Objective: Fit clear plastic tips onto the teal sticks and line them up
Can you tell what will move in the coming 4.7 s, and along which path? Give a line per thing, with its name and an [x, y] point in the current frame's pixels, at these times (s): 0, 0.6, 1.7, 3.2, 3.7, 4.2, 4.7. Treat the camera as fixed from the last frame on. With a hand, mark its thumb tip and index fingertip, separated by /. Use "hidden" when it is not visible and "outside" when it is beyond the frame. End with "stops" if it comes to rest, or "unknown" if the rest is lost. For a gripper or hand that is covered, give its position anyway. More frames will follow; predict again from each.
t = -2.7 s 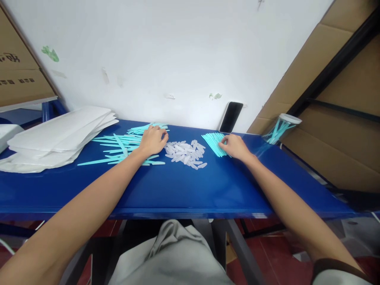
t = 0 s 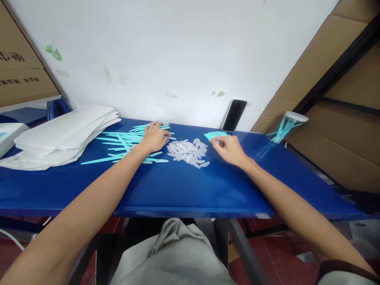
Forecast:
teal plastic stick: [165, 137] [177, 122] [229, 132] [226, 138] hidden hidden hidden
teal plastic stick: hidden hidden hidden hidden [160, 136] [166, 120] [202, 140]
left hand: [168, 138]/[170, 137] [180, 126]/[182, 126] [177, 135]/[177, 137] [167, 137]/[173, 136] [164, 136]/[168, 137] [173, 125]/[176, 125] [192, 139]/[199, 136]
right hand: [213, 141]/[209, 146] [209, 143]/[205, 129] [229, 133]/[225, 132] [221, 144]/[219, 146] [219, 142]/[215, 142] [204, 152]/[193, 151] [207, 146]/[203, 146]

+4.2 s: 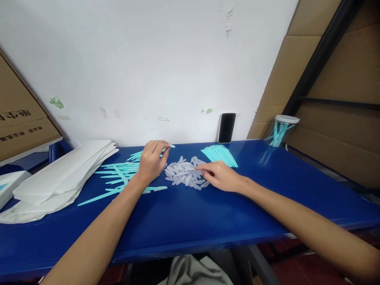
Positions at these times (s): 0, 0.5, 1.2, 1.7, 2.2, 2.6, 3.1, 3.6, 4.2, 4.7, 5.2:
teal plastic stick: [160, 146] [197, 162] [225, 146] [224, 153] hidden hidden hidden hidden hidden hidden hidden
teal plastic stick: hidden hidden hidden hidden hidden hidden hidden hidden [158, 150] [197, 173] [204, 154]
left hand: [168, 150]/[170, 149] [186, 163]/[193, 159] [182, 161]/[181, 164] [173, 160]/[169, 157] [172, 160]/[170, 159] [173, 160]/[170, 159] [173, 160]/[171, 159] [172, 159]/[171, 158] [166, 152]/[170, 146] [191, 167]/[203, 157] [190, 164]/[187, 167]
right hand: [203, 172]/[192, 171] [203, 166]/[201, 167] [226, 148]/[220, 148] [221, 153]/[215, 148] [221, 154]/[217, 153] [219, 157]/[218, 156] [218, 158]/[217, 157] [218, 159]/[216, 154] [215, 158]/[210, 156] [196, 172]/[197, 177] [202, 165]/[203, 162]

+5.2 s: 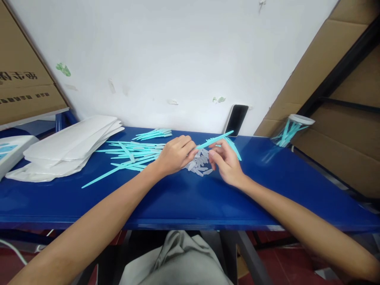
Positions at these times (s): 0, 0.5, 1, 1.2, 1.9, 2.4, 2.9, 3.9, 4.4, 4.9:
teal plastic stick: [213, 141] [201, 153] [215, 139] [233, 130] [231, 146] hidden hidden hidden hidden hidden
left hand: [197, 149]/[193, 152] [197, 154]/[189, 159] [192, 145]/[187, 153] [184, 140]/[180, 149] [171, 144]/[170, 143] [174, 145]/[171, 143] [175, 144]/[169, 152] [180, 129]/[174, 146] [146, 105]/[163, 128] [195, 107]/[201, 134]
right hand: [209, 151]/[209, 149] [205, 156]/[201, 151] [220, 141]/[217, 140] [237, 134]/[232, 130] [234, 146]/[229, 141] [229, 147]/[227, 144] [218, 150]/[210, 146] [211, 156]/[201, 156] [210, 155]/[198, 148] [207, 155]/[201, 149]

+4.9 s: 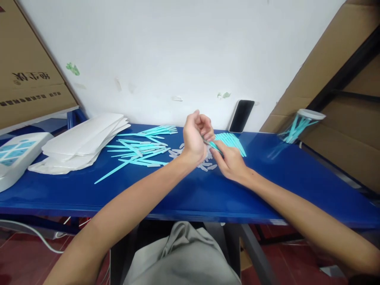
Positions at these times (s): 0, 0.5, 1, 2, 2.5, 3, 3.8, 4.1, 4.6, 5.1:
teal plastic stick: [214, 146] [203, 153] [198, 153] [202, 148] [236, 122] [235, 136] [232, 140] hidden hidden hidden
teal plastic stick: [156, 163] [156, 163] [156, 163] [156, 163] [156, 163] [156, 163] [156, 163] [156, 163] [156, 163] [163, 165]
left hand: [200, 102]/[206, 129] [198, 143]/[187, 154] [194, 145]/[183, 156] [197, 138]/[186, 151] [183, 129]/[176, 146] [189, 139]/[182, 150] [192, 141]/[185, 151] [190, 140]/[183, 150] [174, 138]/[174, 139] [158, 168]/[160, 170]
right hand: [211, 150]/[205, 145] [206, 158]/[204, 159] [208, 157]/[203, 156] [206, 153]/[199, 145] [239, 127]/[234, 126] [234, 136]/[231, 135] [233, 141]/[230, 135] [231, 141]/[228, 141] [232, 140]/[228, 137] [237, 136]/[235, 128]

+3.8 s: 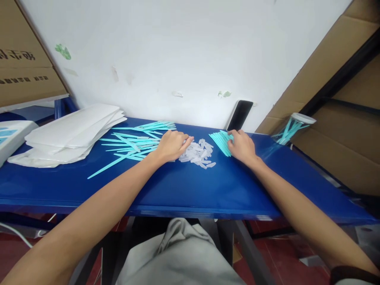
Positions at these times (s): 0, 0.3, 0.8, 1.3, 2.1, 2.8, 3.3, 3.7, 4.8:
teal plastic stick: [159, 158] [159, 158] [159, 158] [163, 161] [158, 156] [172, 123] [176, 132] [184, 138] [213, 125]
left hand: [192, 138]/[184, 148] [190, 137]/[183, 146] [174, 134]/[173, 135] [157, 164]/[158, 166] [155, 159]/[149, 163] [174, 122]/[166, 130] [178, 131]/[169, 141] [182, 138]/[175, 147] [210, 127]/[213, 133]
right hand: [232, 140]/[228, 134] [230, 140]/[226, 139] [230, 139]/[226, 136] [235, 135]/[234, 127] [232, 138]/[229, 128] [221, 144]/[218, 134] [218, 144]/[215, 135] [221, 138]/[217, 133] [202, 153]/[202, 163]

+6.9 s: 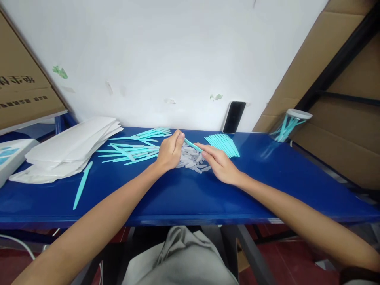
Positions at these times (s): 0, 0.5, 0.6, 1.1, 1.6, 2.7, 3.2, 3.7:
teal plastic stick: [194, 146] [194, 149] [196, 149] [237, 134] [232, 143] hidden hidden hidden
left hand: [183, 134]/[182, 144] [185, 135]/[177, 148] [186, 134]/[177, 148] [181, 142]/[171, 151] [182, 144]/[172, 155] [176, 142]/[168, 152] stops
right hand: [202, 152]/[191, 145] [200, 156]/[190, 147] [202, 155]/[191, 148] [239, 136]/[233, 134] [233, 142]/[231, 144] [228, 142]/[226, 136] [227, 142]/[224, 142] [229, 142]/[228, 147]

